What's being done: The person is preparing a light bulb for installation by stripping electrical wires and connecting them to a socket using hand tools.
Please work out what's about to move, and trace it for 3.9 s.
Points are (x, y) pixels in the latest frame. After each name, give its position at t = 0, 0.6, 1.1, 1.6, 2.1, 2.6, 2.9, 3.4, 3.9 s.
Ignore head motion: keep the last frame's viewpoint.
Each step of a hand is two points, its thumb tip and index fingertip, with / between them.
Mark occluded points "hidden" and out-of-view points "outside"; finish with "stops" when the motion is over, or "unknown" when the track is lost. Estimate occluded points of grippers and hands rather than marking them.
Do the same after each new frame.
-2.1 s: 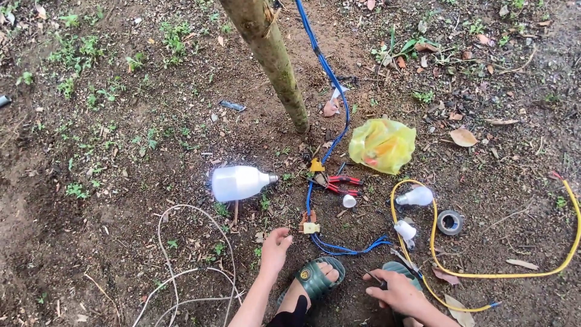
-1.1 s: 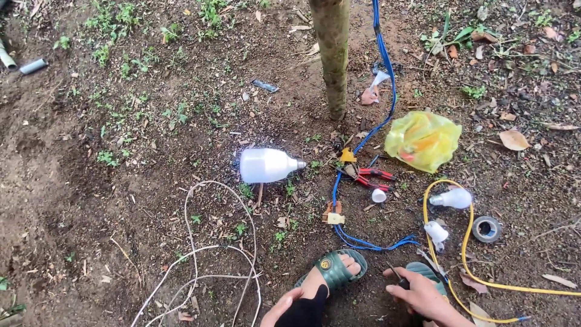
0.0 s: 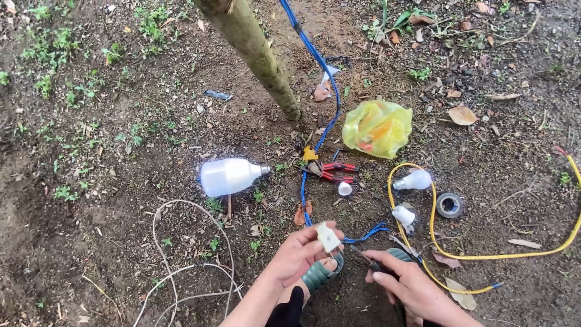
small cream electrical plug socket: (328, 238) (335, 248) (341, 256) (345, 260) (353, 270) (352, 274) (339, 262) (301, 219) (300, 219)
black-handled screwdriver: (374, 264) (369, 270) (377, 267) (385, 269) (384, 279) (380, 282) (381, 270) (415, 232) (400, 256)
white lamp holder: (404, 216) (404, 216) (404, 216) (404, 216) (404, 216) (404, 216) (404, 216) (403, 216) (368, 230)
left hand: (325, 243)/(335, 225) (331, 252)/(343, 235) (343, 269)/(348, 247) (344, 271)/(352, 251) (354, 282)/(359, 261) (355, 287)/(361, 266) (341, 269)/(348, 258) (310, 238)/(307, 223) (348, 249)/(344, 220)
right hand: (375, 276)/(363, 253) (370, 287)/(358, 261) (371, 279)/(367, 266) (371, 280)/(377, 267) (366, 281)/(365, 266) (372, 281)/(366, 271) (371, 278)/(364, 253) (401, 238)/(399, 226) (385, 248)/(373, 240)

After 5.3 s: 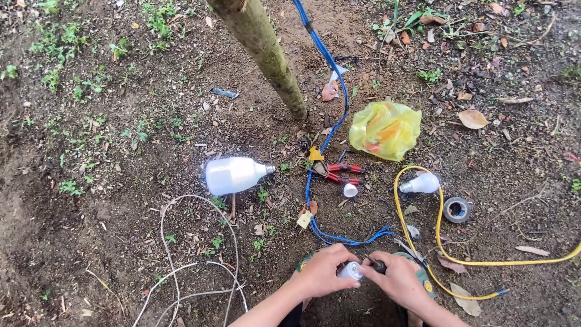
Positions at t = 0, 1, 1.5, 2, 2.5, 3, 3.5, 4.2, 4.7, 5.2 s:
black-handled screwdriver: (377, 265) (375, 263) (440, 238) (445, 257) (498, 274) (505, 298) (506, 280) (503, 294) (475, 253) (397, 263)
white lamp holder: (350, 272) (359, 282) (353, 274) (354, 268) (354, 266) (361, 262) (366, 263) (375, 268) (373, 270) (369, 279)
yellow electrical cable: (439, 244) (439, 244) (439, 244) (439, 244) (439, 244) (439, 244) (439, 244) (439, 243) (451, 242) (452, 240)
left hand: (358, 286)/(359, 264) (360, 291)/(359, 272) (352, 279)/(351, 264) (351, 273)/(351, 258) (350, 271)/(350, 257) (352, 272)/(358, 254) (356, 273)/(361, 254) (365, 275)/(369, 255) (367, 274)/(372, 257) (366, 287)/(371, 268)
right hand: (359, 268)/(366, 269) (356, 270)/(366, 274) (425, 239)/(429, 250) (441, 260)/(444, 253) (483, 270)/(484, 273) (487, 292)/(487, 303) (493, 277)/(492, 274) (481, 290)/(493, 312) (451, 254)/(453, 252) (373, 271)/(378, 271)

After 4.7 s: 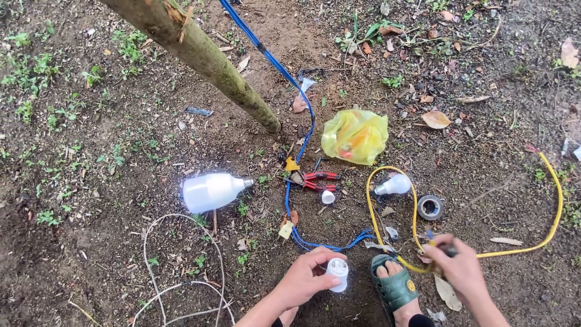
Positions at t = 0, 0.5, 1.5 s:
black-handled screwdriver: (447, 248) (372, 265) (364, 276)
white lamp holder: (338, 274) (338, 283) (341, 294)
left hand: (341, 279)/(347, 261) (342, 292)/(346, 272) (347, 302)/(353, 290)
right hand: (425, 251)/(427, 249) (349, 275)/(354, 274) (346, 284)/(350, 284)

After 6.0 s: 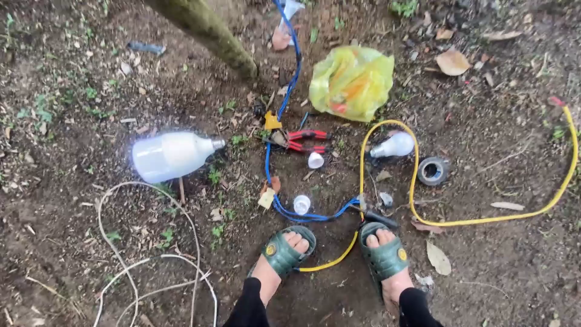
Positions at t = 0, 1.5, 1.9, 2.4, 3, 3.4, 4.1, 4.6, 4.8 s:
yellow electrical cable: (413, 211) (413, 211) (413, 211) (413, 211) (413, 211) (416, 208) (436, 221) (445, 227) (443, 227)
right hand: (370, 237)/(375, 227) (369, 240)/(369, 239) (371, 240)/(369, 244) (368, 238)/(365, 239) (359, 245)/(352, 241) (361, 244)/(361, 244) (351, 274)/(352, 253) (350, 267)/(344, 270) (349, 270)/(355, 277)

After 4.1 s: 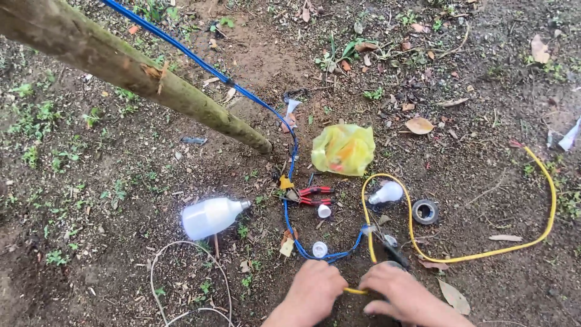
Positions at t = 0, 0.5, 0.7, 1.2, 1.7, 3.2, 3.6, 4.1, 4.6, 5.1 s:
white lamp holder: (320, 249) (320, 249) (320, 249) (320, 249) (320, 249) (322, 249) (325, 234) (363, 272) (357, 277) (355, 278)
left hand: (341, 288)/(338, 289) (336, 276)/(342, 263) (344, 283)/(350, 271) (352, 284)/(349, 285) (348, 286)/(348, 286) (316, 258)/(323, 242) (322, 238)/(323, 230) (356, 283)/(367, 257) (359, 286)/(366, 249) (355, 287)/(364, 263)
right hand: (361, 306)/(360, 288) (355, 294)/(352, 299) (353, 296)/(361, 304) (360, 292)/(371, 304) (356, 295)/(359, 303) (370, 285)/(372, 282) (378, 279)/(380, 277) (386, 284)/(386, 277) (383, 292)/(385, 284) (378, 291)/(381, 285)

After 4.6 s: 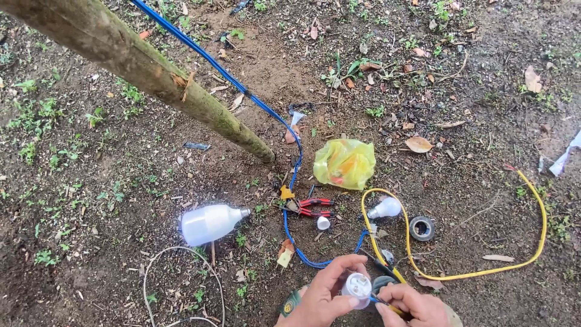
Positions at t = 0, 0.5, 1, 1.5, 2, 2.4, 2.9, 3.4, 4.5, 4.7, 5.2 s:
white lamp holder: (357, 290) (355, 291) (356, 295) (357, 294) (361, 306) (360, 308) (359, 306) (355, 292) (357, 287) stops
left hand: (360, 298)/(367, 262) (356, 300)/(364, 275) (356, 299)/(364, 279) (353, 294)/(366, 278) (361, 301)/(375, 293) (360, 300)/(374, 293) (357, 299)/(373, 289) (350, 291)/(364, 275) (359, 297)/(362, 273) stops
right hand: (380, 307)/(382, 298) (375, 305)/(378, 299) (373, 304)/(375, 299) (379, 301)/(382, 296) (371, 297)/(375, 294) (370, 298)/(371, 295) (372, 296)/(370, 292) (387, 291)/(370, 275) (375, 296)/(379, 296) (373, 297)/(378, 297) (368, 298)/(374, 299)

